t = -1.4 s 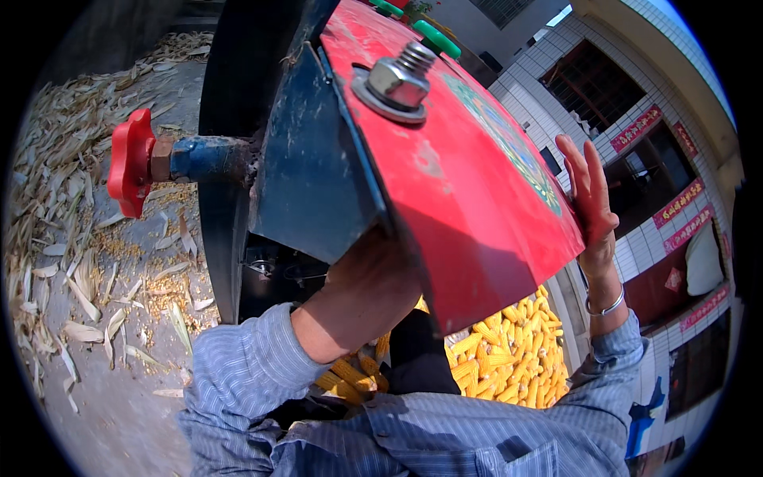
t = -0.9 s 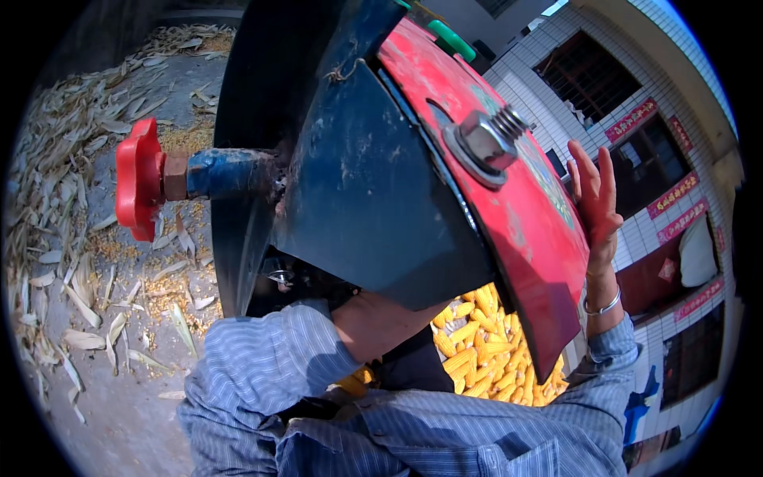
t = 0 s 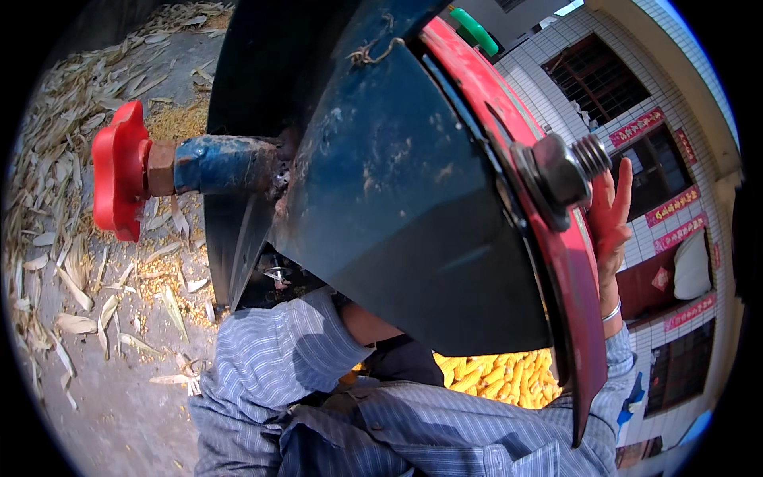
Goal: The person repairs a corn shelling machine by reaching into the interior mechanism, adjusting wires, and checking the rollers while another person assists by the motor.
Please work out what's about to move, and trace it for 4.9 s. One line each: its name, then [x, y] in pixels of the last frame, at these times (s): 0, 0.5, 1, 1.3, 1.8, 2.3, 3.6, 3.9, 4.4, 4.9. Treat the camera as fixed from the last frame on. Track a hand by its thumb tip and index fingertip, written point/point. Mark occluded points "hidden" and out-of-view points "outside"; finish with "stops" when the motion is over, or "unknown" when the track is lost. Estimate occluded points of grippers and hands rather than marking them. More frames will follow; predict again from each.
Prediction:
left hand: [423, 281]/[442, 260] [427, 295]/[445, 274] [415, 297]/[433, 278] [406, 294]/[422, 276] [406, 292]/[423, 274] [459, 255]/[457, 234] [415, 255]/[439, 233] [436, 241]/[449, 224] [421, 257]/[442, 241] [433, 243]/[437, 229]
right hand: [634, 238]/[619, 157] [636, 233]/[617, 157] [636, 238]/[621, 155] [632, 240]/[622, 155] [635, 242]/[622, 153] [634, 240]/[622, 151] [640, 263]/[631, 201] [509, 274]/[506, 269] [512, 239]/[510, 238] [532, 214]/[519, 199]

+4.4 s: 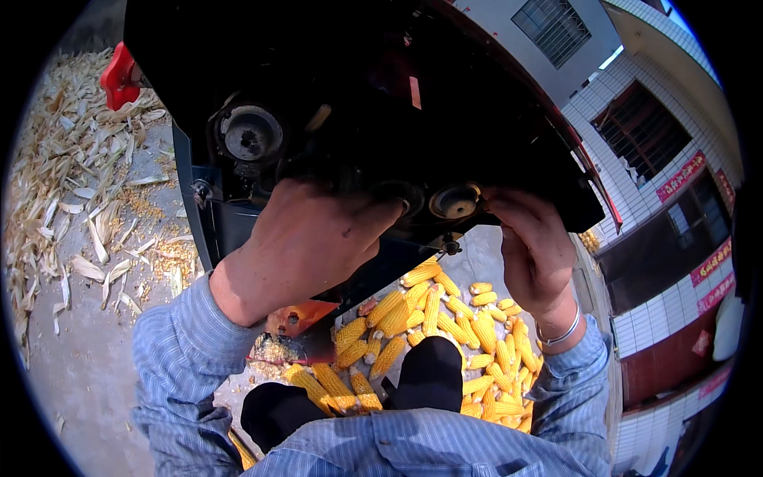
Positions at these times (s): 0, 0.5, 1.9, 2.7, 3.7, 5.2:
thin bent metal wire: hidden hidden hidden hidden [306, 257] [284, 309]
left hand: [369, 223]/[393, 203] [387, 209]/[397, 198] [395, 210]/[409, 195] [369, 200]/[396, 189] [262, 313]/[291, 288] [259, 349]/[273, 327]
right hand: [503, 224]/[487, 206] [522, 183]/[489, 147] [541, 191]/[502, 147] [479, 161]/[455, 135] [451, 135]/[438, 124] [460, 151]/[452, 141]

